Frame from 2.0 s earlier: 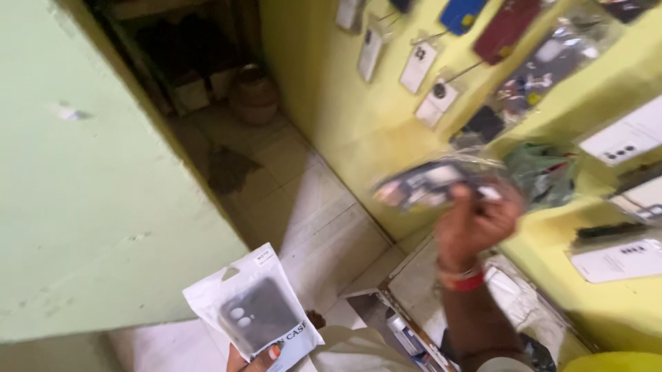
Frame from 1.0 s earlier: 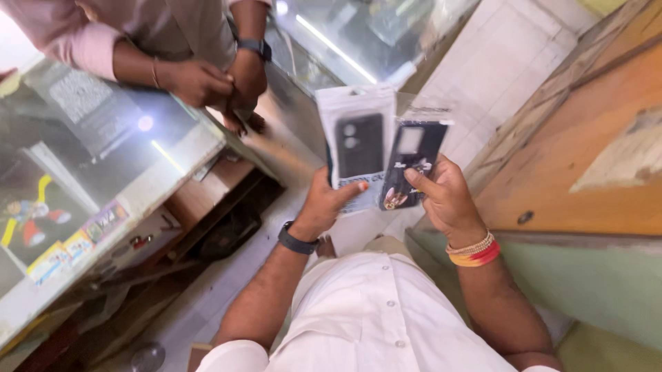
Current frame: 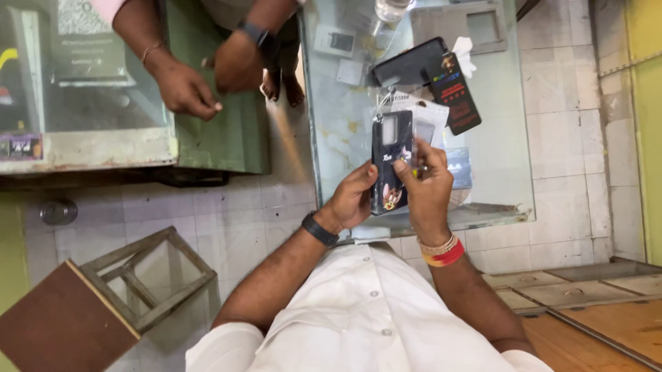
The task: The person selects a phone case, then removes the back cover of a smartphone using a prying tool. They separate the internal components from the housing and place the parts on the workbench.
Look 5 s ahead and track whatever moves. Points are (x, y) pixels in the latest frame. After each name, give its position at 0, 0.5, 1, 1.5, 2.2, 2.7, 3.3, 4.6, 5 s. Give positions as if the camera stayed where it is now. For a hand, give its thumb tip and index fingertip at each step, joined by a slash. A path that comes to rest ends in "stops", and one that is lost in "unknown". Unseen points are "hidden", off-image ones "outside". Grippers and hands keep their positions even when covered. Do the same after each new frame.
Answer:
navy Tom and Jerry phone case: (392, 162) (368, 170) (387, 182) (388, 179) (385, 184) (382, 186) (385, 177) (586, 104) outside
teal smartphone: (334, 180) (359, 173) (379, 183) (379, 179) (373, 182) (372, 184) (377, 179) hidden hidden
clear plastic wrapper: (392, 153) (361, 173) (385, 188) (386, 186) (382, 190) (379, 193) (388, 183) (639, 92) outside
left hand: (372, 165)/(396, 159) (370, 184)/(351, 118) (391, 203)/(368, 127) (397, 197)/(368, 123) (396, 206)/(359, 132) (392, 204)/(358, 137) (397, 188)/(359, 129) (586, 111)/(580, 85) outside
right hand: (394, 163)/(412, 139) (382, 217)/(381, 184) (384, 226)/(391, 195) (380, 224)/(390, 195) (383, 220)/(386, 196) (382, 224)/(385, 201) (395, 225)/(405, 192) (654, 129)/outside outside

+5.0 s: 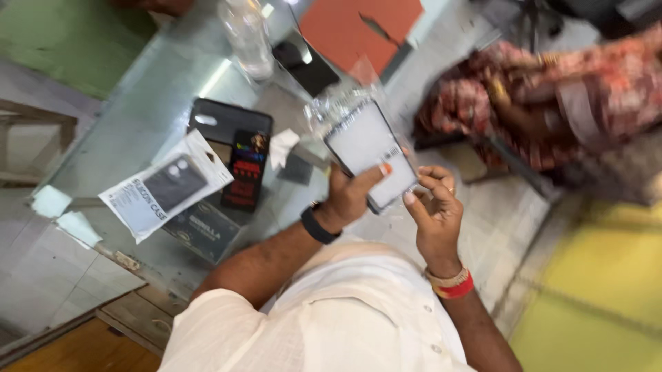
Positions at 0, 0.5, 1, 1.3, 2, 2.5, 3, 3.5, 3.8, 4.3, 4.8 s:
white silicon case packet: (168, 185) (168, 185) (168, 185) (168, 185) (168, 185) (168, 185) (168, 185) (159, 191) (265, 198) (263, 178) (263, 178)
navy Tom and Jerry phone case: (371, 155) (379, 101) (354, 115) (342, 87) (305, 114) (299, 108) (294, 109) (291, 106) (299, 91) (347, 60) outside
teal smartphone: hidden (318, 144) (352, 217) (305, 230) (273, 225) (295, 141) (296, 135) (291, 132) (300, 117) (340, 90) (344, 61)
clear plastic wrapper: (361, 139) (358, 109) (324, 120) (284, 152) (289, 156) (285, 164) stops
left hand: (382, 170)/(395, 150) (314, 131)/(298, 116) (357, 208)/(328, 177) (291, 217)/(281, 193) (263, 209)/(246, 193) (282, 129)/(258, 124) (258, 165)/(247, 152) (191, 193)/(132, 153) (297, 194)/(252, 164) (331, 109)/(301, 99) (338, 64)/(323, 58)
right hand: (407, 196)/(414, 177) (421, 86)/(410, 85) (373, 77)/(362, 82) (363, 50)/(365, 59) (332, 89)/(322, 82) (324, 122)/(312, 118) (320, 132)/(306, 114) (315, 130)/(302, 110) (326, 122)/(315, 97) (367, 99)/(363, 71) outside

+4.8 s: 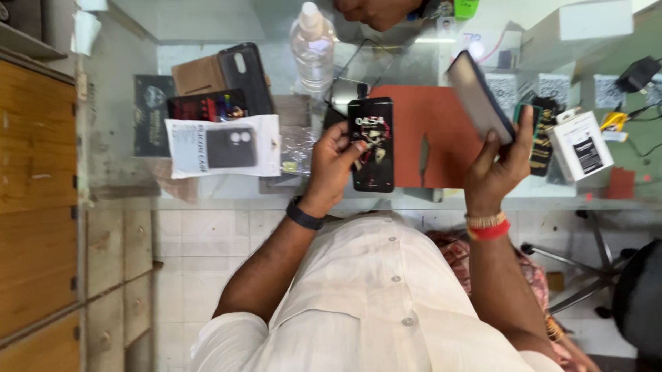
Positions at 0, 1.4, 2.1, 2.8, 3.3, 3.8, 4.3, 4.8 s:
navy Tom and Jerry phone case: (482, 97) (539, 77) (452, 103) (439, 134) (428, 150) (417, 173) (411, 185) (415, 203)
teal smartphone: (371, 145) (466, 128) (446, 104) (437, 138) (426, 153) (417, 176) (411, 187) (414, 210)
left hand: (364, 142)/(361, 125) (475, 98)/(489, 97) (443, 82)/(439, 70) (417, 91)/(424, 83) (395, 116)/(395, 113) (405, 148)/(408, 127) (382, 145)/(388, 146) (432, 204)/(417, 197)
right hand: (496, 134)/(518, 113) (548, 72)/(567, 91) (479, 119)/(471, 99) (457, 168)/(455, 134) (466, 179)/(447, 151) (460, 197)/(445, 179) (460, 195)/(442, 182) (445, 199)/(434, 194)

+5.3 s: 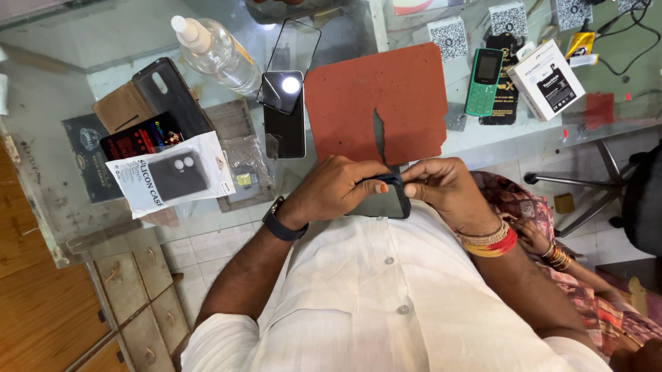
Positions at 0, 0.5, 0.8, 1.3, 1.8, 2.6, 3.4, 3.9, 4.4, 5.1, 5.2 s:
navy Tom and Jerry phone case: (374, 196) (375, 194) (370, 180) (373, 169) (378, 160) (391, 154) (375, 155) (367, 150) (362, 133) (360, 130) (362, 128)
teal smartphone: (374, 202) (377, 202) (371, 184) (371, 172) (374, 164) (387, 157) (373, 157) (367, 152) (361, 131) stops
left hand: (389, 190)/(389, 180) (390, 192)/(385, 177) (384, 186)/(386, 172) (363, 160)/(371, 150) (370, 142)/(377, 140) (407, 178)/(395, 147) (402, 171)/(380, 123) (399, 165)/(361, 108) (326, 101)/(388, 96) (327, 105)/(373, 90) (336, 102)/(375, 86)
right hand: (406, 189)/(400, 180) (399, 189)/(397, 172) (397, 181)/(396, 171) (386, 190)/(387, 157) (397, 178)/(397, 152) (399, 167)/(402, 152) (384, 179)/(388, 144) (373, 178)/(381, 152) (376, 191)/(365, 189) (387, 179)/(382, 181) (389, 177)/(390, 175)

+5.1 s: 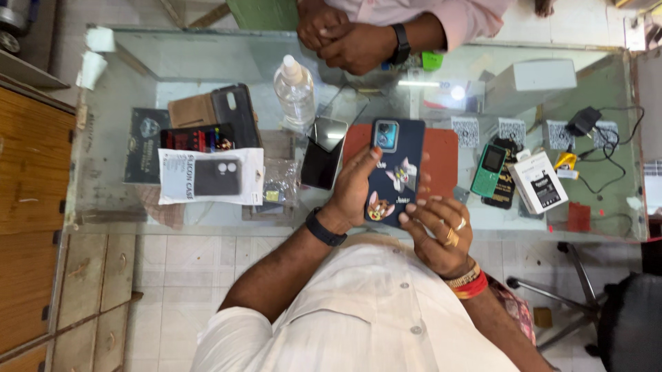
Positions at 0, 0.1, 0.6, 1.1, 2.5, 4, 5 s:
navy Tom and Jerry phone case: (394, 172) (395, 171) (405, 170) (405, 174) (436, 176) (416, 159) (404, 191)
teal smartphone: (394, 169) (395, 170) (405, 169) (405, 173) (436, 176) (416, 158) (415, 192)
left hand: (374, 145)/(411, 144) (379, 147)/(411, 143) (396, 158)/(425, 161) (396, 161)/(413, 164) (444, 191)/(440, 138) (403, 147)/(411, 147) (389, 177)/(398, 178)
right hand: (406, 218)/(403, 216) (408, 216)/(411, 212) (416, 205)/(432, 186) (414, 212)/(423, 187) (439, 187)/(460, 167) (450, 190)/(456, 174) (416, 204)/(427, 171)

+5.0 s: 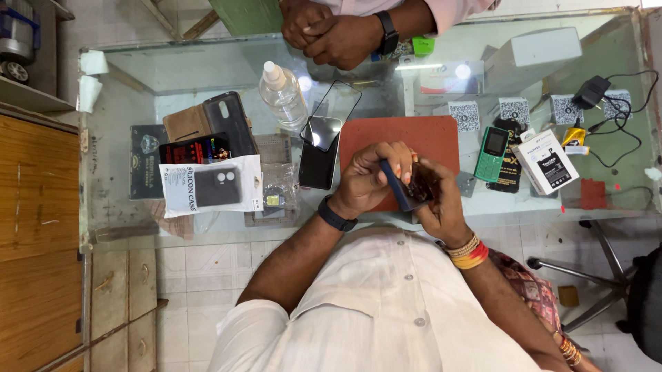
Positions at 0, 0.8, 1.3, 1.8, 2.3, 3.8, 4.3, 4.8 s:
navy Tom and Jerry phone case: (400, 186) (409, 172) (429, 174) (421, 179) (401, 172) (397, 167) (407, 174) (406, 177)
teal smartphone: (412, 186) (413, 166) (429, 173) (421, 179) (401, 172) (395, 168) (407, 174) (406, 177)
left hand: (381, 174)/(392, 174) (391, 166)/(392, 146) (400, 158)/(407, 150) (419, 188)/(417, 169) (385, 155)/(381, 121) (392, 152)/(387, 130) (376, 154)/(383, 144) (375, 171)/(375, 150)
right hand: (416, 197)/(423, 162) (419, 189)/(424, 155) (427, 184)/(436, 164) (427, 188)/(432, 174) (403, 199)/(403, 182) (400, 190)/(424, 160) (402, 192)/(420, 158) (388, 201)/(417, 152)

